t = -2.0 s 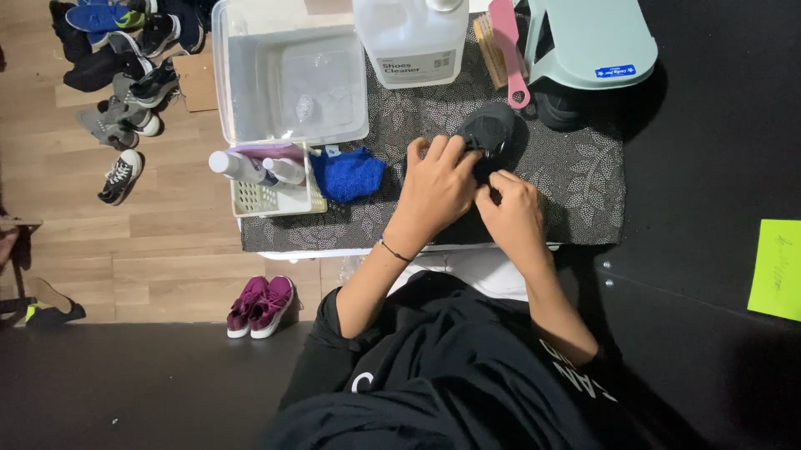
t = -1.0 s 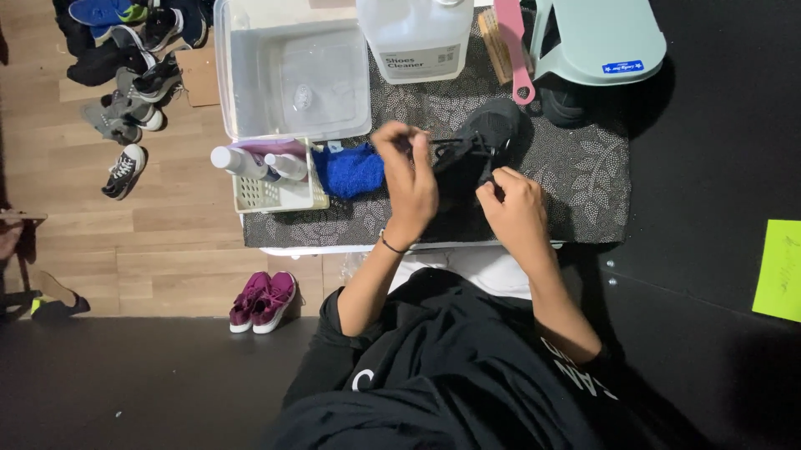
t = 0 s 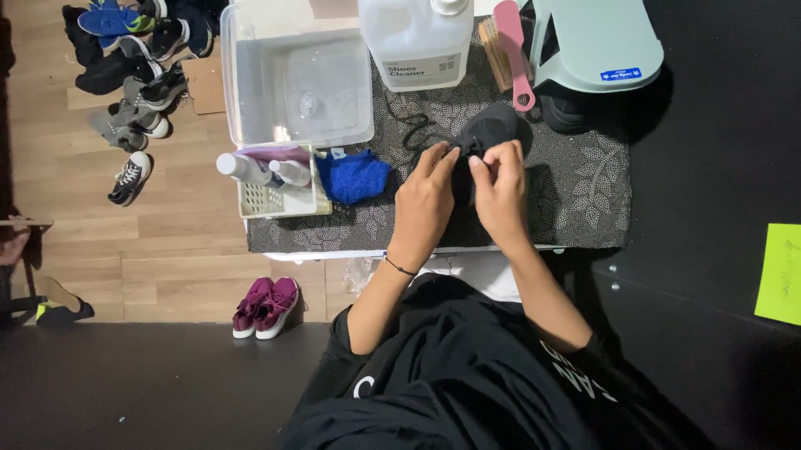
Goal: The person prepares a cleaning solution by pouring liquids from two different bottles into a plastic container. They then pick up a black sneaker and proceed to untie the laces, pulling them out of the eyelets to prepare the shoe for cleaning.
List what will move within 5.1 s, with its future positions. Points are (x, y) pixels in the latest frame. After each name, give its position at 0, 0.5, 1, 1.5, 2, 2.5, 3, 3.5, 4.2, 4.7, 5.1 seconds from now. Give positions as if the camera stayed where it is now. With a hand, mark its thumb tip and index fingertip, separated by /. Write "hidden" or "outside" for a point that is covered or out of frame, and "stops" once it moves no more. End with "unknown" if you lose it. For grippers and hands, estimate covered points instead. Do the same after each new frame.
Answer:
black shoelace: (463, 145) (478, 154) (442, 141) (472, 160) (434, 138) (480, 155) (427, 136) (484, 168) (418, 133) (417, 131) (470, 139)
left hand: (446, 169)/(460, 151) (441, 170)/(455, 150) (442, 171)/(454, 151) (441, 169)/(453, 150) (442, 165)/(453, 149) (437, 167)/(451, 148) (439, 166)/(452, 147) (432, 167)/(445, 143) (469, 163)/(486, 149) (469, 149)/(474, 148) (452, 127)/(457, 122)
right hand: (478, 159)/(490, 166) (506, 156)/(503, 137) (465, 158)/(466, 166) (526, 154)/(521, 172) (461, 158)/(466, 158) (504, 140)/(501, 151) (460, 157)/(465, 157) (535, 159)/(528, 168) (473, 209)/(498, 211) (468, 193)/(492, 215) (471, 208)/(477, 236)

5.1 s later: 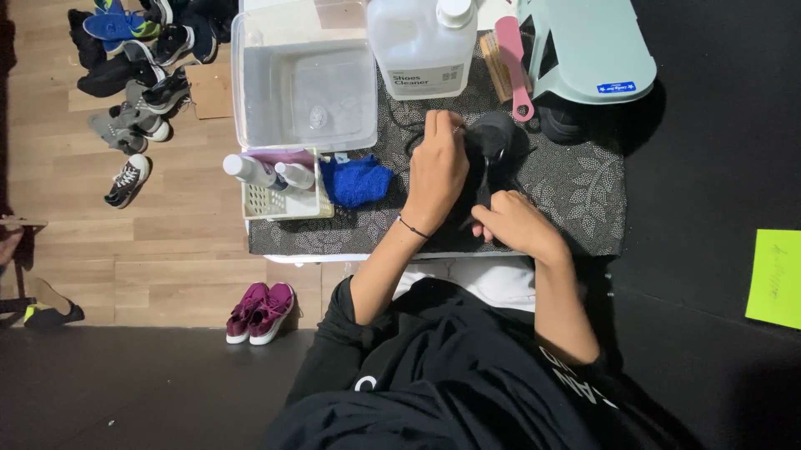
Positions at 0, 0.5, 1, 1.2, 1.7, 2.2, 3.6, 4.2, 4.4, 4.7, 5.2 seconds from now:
black shoelace: (473, 144) (422, 136) (477, 141) (479, 144) (426, 134) (427, 133) (432, 138) (434, 137) (471, 141) (439, 145) (443, 130)
left hand: (455, 132)/(461, 127) (484, 167)/(498, 165) (461, 132)/(470, 130) (466, 140)/(490, 120) (475, 166)/(488, 160) (478, 168)/(478, 165) (481, 164)/(479, 158) (483, 161)/(476, 162) (468, 144)/(466, 144) (412, 133)/(417, 135) (456, 145)/(438, 141)
right hand: (472, 211)/(478, 240) (471, 209)/(478, 236) (473, 212)/(480, 239) (473, 211)/(479, 238) (473, 211)/(479, 236) (471, 212)/(478, 237) (475, 210)/(481, 236) (472, 211)/(479, 237) (478, 207)/(485, 234) (485, 209)/(493, 232) (481, 208)/(487, 236)

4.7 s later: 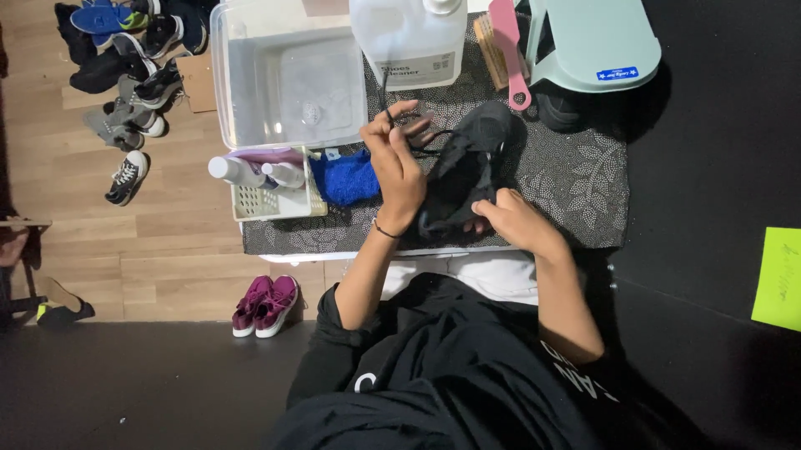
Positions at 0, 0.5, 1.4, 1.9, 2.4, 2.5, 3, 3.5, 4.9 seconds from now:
black shoelace: (428, 143) (433, 126) (436, 125) (435, 125) (437, 120) (445, 126) (442, 121) (434, 119) (441, 123)
left hand: (400, 130)/(405, 133) (446, 141)/(428, 137) (443, 151)/(443, 151) (444, 153)/(445, 153) (441, 151)/(445, 144) (440, 150)/(446, 138) (445, 151)/(452, 143) (446, 154)/(455, 140) (443, 150)/(450, 146)
right hand: (480, 204)/(489, 227) (476, 204)/(483, 232) (475, 172)/(466, 147) (459, 156)/(468, 142) (458, 147)/(465, 152) (475, 144)/(478, 156) (479, 152)/(470, 141) (458, 167)/(465, 161) (460, 153)/(464, 162)

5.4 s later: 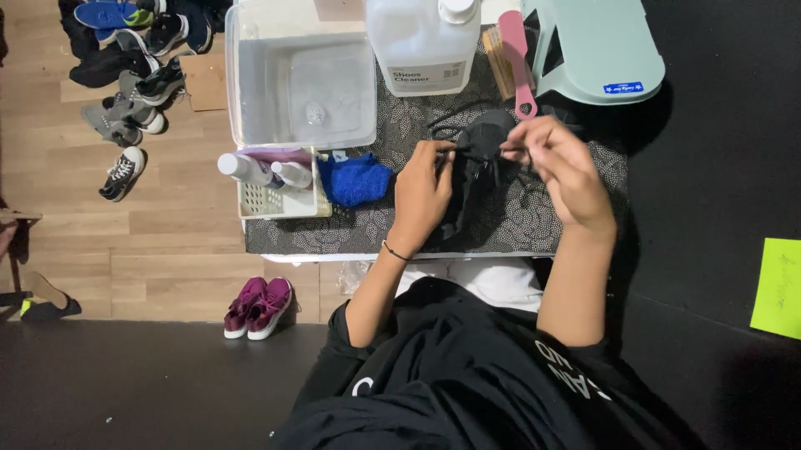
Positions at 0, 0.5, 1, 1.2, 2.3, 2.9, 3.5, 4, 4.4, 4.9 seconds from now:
black shoelace: (479, 150) (460, 141) (498, 173) (524, 194) (537, 161) (541, 163) (488, 154) (489, 155) (488, 146) (487, 153)
left hand: (451, 154)/(454, 150) (454, 155)/(456, 150) (447, 153)/(448, 142) (449, 155)/(452, 144) (469, 150)/(470, 145) (474, 147)/(483, 137) (470, 156)/(474, 153) (482, 155)/(482, 156) (456, 132)/(467, 124) (484, 162)/(486, 162)
right hand: (530, 151)/(530, 148) (468, 163)/(470, 165) (542, 180)/(532, 186) (579, 183)/(568, 203) (466, 200)/(485, 163) (492, 172)/(501, 157) (499, 173)/(482, 168) (495, 181)/(480, 166) (501, 182)/(488, 179) (497, 180)/(493, 176)

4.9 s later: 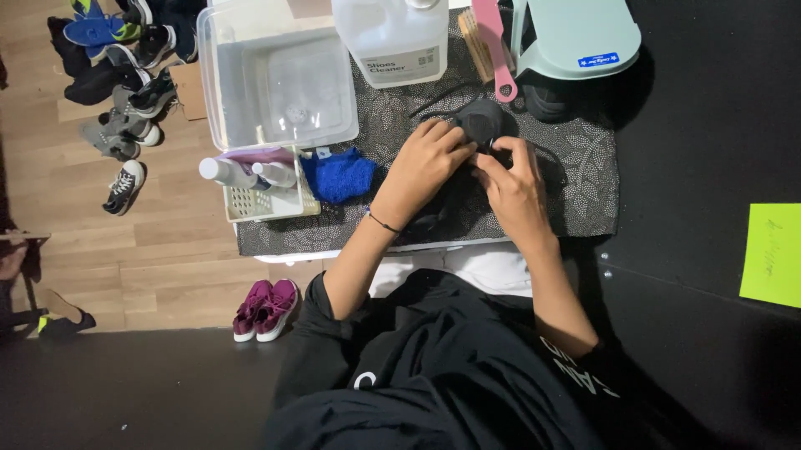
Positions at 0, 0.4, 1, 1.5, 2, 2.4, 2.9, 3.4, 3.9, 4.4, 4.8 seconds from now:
black shoelace: (468, 141) (461, 123) (452, 105) (461, 119) (453, 113) (456, 116) (454, 110) (451, 113) (418, 107) (421, 116) (399, 192)
left hand: (465, 151)/(468, 150) (451, 123)/(448, 124) (461, 151)/(466, 148) (434, 104)/(436, 104) (448, 146)/(451, 133) (438, 107)/(438, 109) (460, 113)/(468, 110) (443, 121)/(445, 120) (459, 147)/(457, 134) (470, 193)/(460, 194) (314, 252)/(347, 255)

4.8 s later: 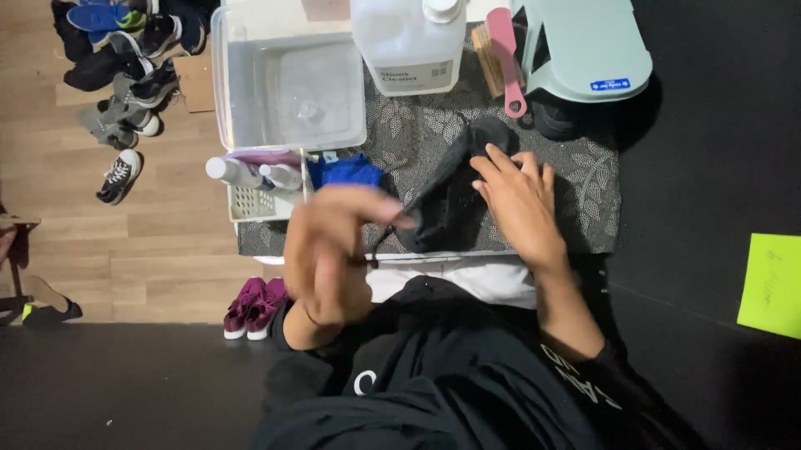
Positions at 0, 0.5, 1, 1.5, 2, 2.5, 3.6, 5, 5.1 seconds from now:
black shoelace: (419, 200) (460, 145) (463, 161) (463, 158) (455, 167) (387, 180) (524, 196) (496, 185) (496, 185)
left hand: (332, 256)/(361, 260) (454, 165)/(446, 152) (470, 162)/(461, 173) (466, 160)/(461, 162) (455, 181)/(457, 190) (358, 179)/(387, 158) (515, 212)/(510, 218) (411, 180)/(407, 175) (413, 182)/(408, 178)
right hand: (478, 181)/(474, 164) (479, 181)/(476, 162) (482, 179)/(485, 160) (486, 163)/(478, 132) (470, 154)/(461, 134) (465, 150)/(462, 121) (562, 191)/(516, 147) (514, 127)/(517, 106) (494, 113)/(505, 82)

